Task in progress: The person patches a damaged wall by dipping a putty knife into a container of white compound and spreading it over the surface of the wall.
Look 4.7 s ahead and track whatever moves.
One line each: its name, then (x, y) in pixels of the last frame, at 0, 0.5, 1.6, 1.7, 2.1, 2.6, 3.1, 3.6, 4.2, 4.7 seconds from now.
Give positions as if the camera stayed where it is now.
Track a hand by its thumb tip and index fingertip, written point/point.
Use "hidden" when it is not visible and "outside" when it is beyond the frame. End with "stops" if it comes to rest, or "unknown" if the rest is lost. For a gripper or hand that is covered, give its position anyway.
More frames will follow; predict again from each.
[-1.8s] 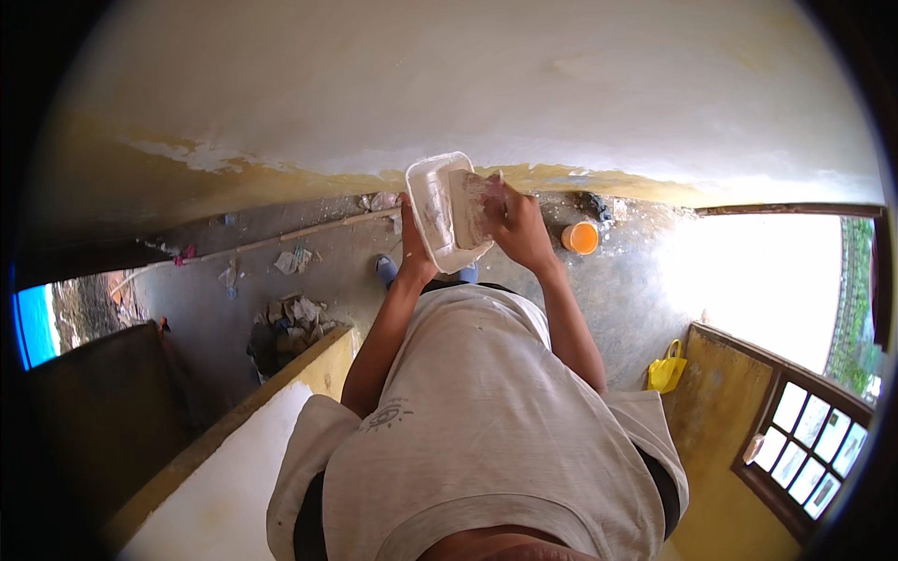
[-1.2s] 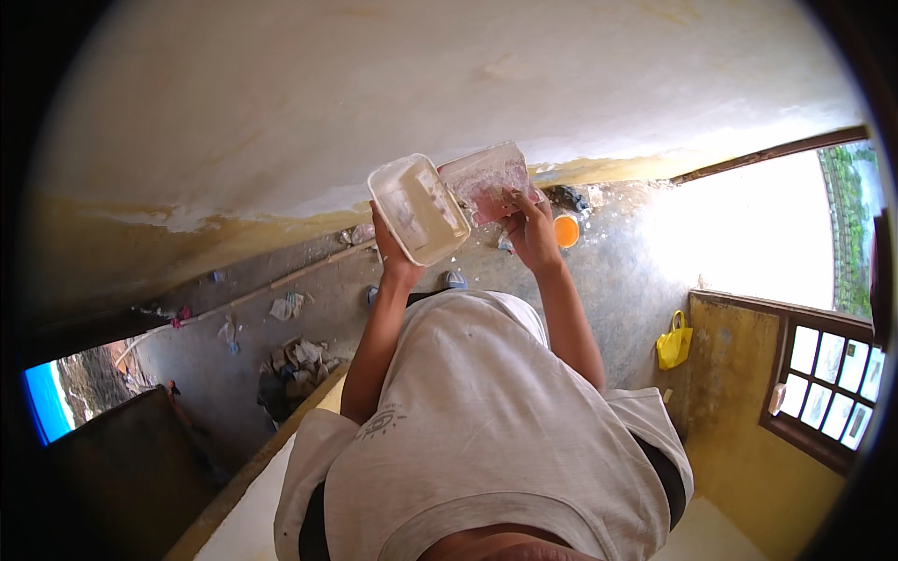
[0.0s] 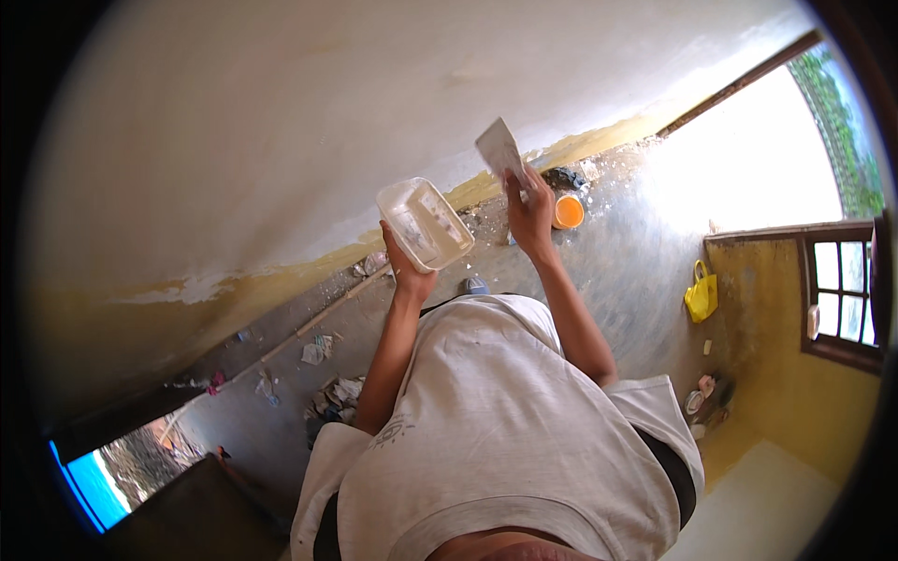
white plastic compound container: (425, 224) (397, 238) (411, 239) (408, 235) (433, 227) (465, 222) (480, 217) (480, 216) (451, 227) (399, 255)
pink putty knife: (501, 153) (451, 128) (429, 234) (441, 223) (463, 218) (479, 216) (505, 209) (517, 196) (551, 104) (506, 111)
left hand: (382, 224)/(414, 204) (361, 231)/(388, 214) (374, 224)/(411, 208) (371, 223)/(407, 205) (391, 215)/(430, 202) (422, 208)/(459, 195) (441, 204)/(479, 188) (441, 209)/(474, 189) (411, 227)/(436, 205) (362, 252)/(387, 231)
right hand: (507, 175)/(506, 164) (461, 149)/(458, 120) (442, 231)/(445, 212) (457, 220)/(459, 206) (475, 213)/(476, 206) (499, 206)/(496, 195) (518, 198)/(516, 195) (535, 191)/(528, 189) (548, 125)/(548, 111) (506, 132)/(507, 119)

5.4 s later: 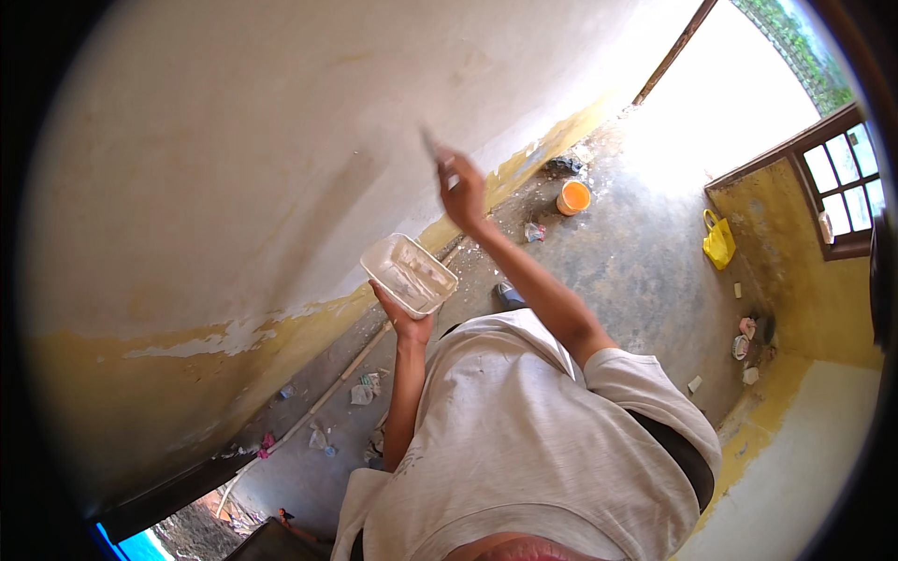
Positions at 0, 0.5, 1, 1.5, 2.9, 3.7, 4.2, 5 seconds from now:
white plastic compound container: (408, 275) (405, 278) (402, 279) (416, 270) (395, 286) (385, 299) (388, 318) (376, 338)
pink putty knife: (432, 147) (431, 102) (512, 104) (462, 147) (369, 190) (357, 181) (556, 86) (520, 104)
left hand: (372, 280)/(396, 256) (370, 283)/(391, 259) (370, 283)/(389, 258) (383, 271)/(405, 247) (364, 292)/(382, 267) (356, 310)/(372, 282) (362, 323)/(378, 300) (354, 347)/(369, 324)
right hand: (442, 162)/(438, 149) (425, 129)/(424, 125) (508, 116)/(507, 112) (471, 161)/(468, 148) (391, 197)/(387, 184) (372, 211)/(365, 189) (543, 97)/(550, 86) (508, 119)/(514, 108)

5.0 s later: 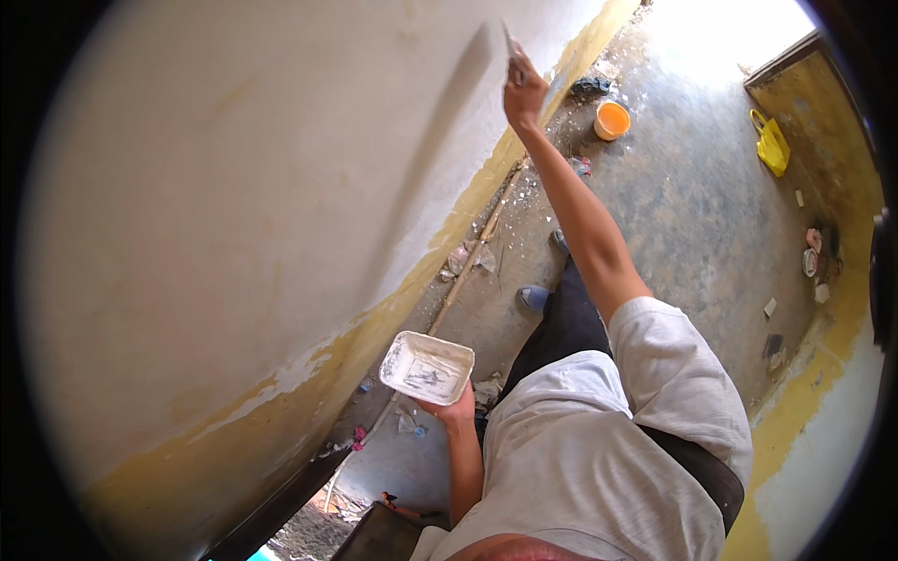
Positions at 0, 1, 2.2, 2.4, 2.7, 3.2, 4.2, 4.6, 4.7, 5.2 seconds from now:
white plastic compound container: (427, 367) (470, 344) (539, 196) (534, 192) (524, 206) (501, 249) (466, 326) (457, 335) stops
pink putty knife: (509, 43) (482, 336) (569, 171) (573, 150) (566, 150) (558, 113) (508, 39) (423, 184) (447, 184) (442, 138)
left hand: (406, 385)/(416, 354) (426, 362)/(445, 318) (505, 205)/(531, 163) (511, 204)/(525, 165) (507, 219)/(522, 184) (475, 267)/(489, 233) (447, 342)/(460, 311) (442, 352)/(452, 324) (442, 353)/(452, 325) unknown
right hand: (502, 68)/(504, 51) (492, 325)/(488, 314) (581, 150)/(572, 157) (594, 137)/(575, 137) (592, 139)/(567, 139) (582, 114)/(571, 109) (505, 70)/(506, 56) (440, 208)/(430, 182) (465, 199)/(459, 178) (440, 167)/(444, 139)

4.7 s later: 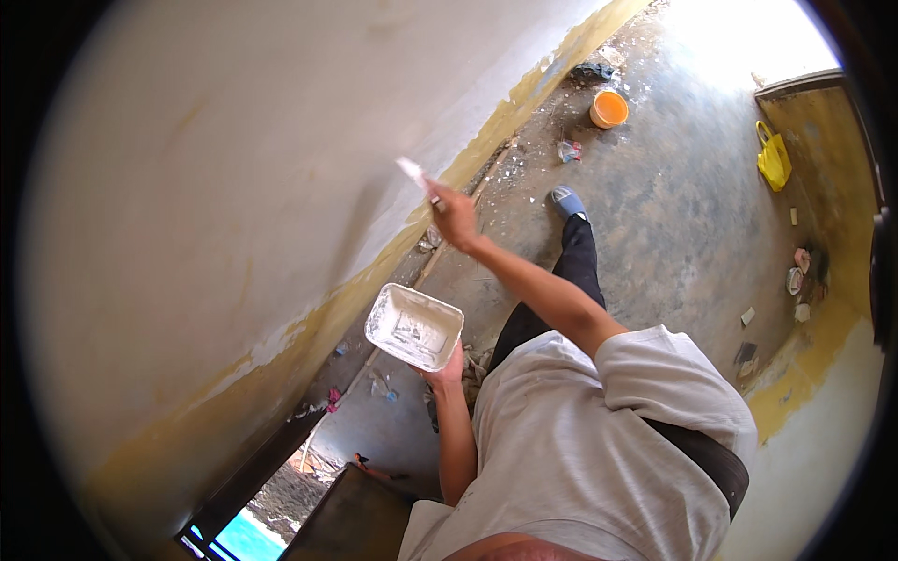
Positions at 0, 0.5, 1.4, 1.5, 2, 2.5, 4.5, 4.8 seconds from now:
pink putty knife: (415, 175) (415, 126) (407, 161) (388, 193) (473, 77) (494, 135) (530, 60) (468, 79)
right hand: (433, 191)/(429, 170) (411, 156)/(417, 127) (412, 190)/(409, 163) (408, 209)/(402, 186) (469, 108)/(469, 96) (486, 145)/(487, 130) (526, 78)/(527, 63) (468, 107)/(468, 88)

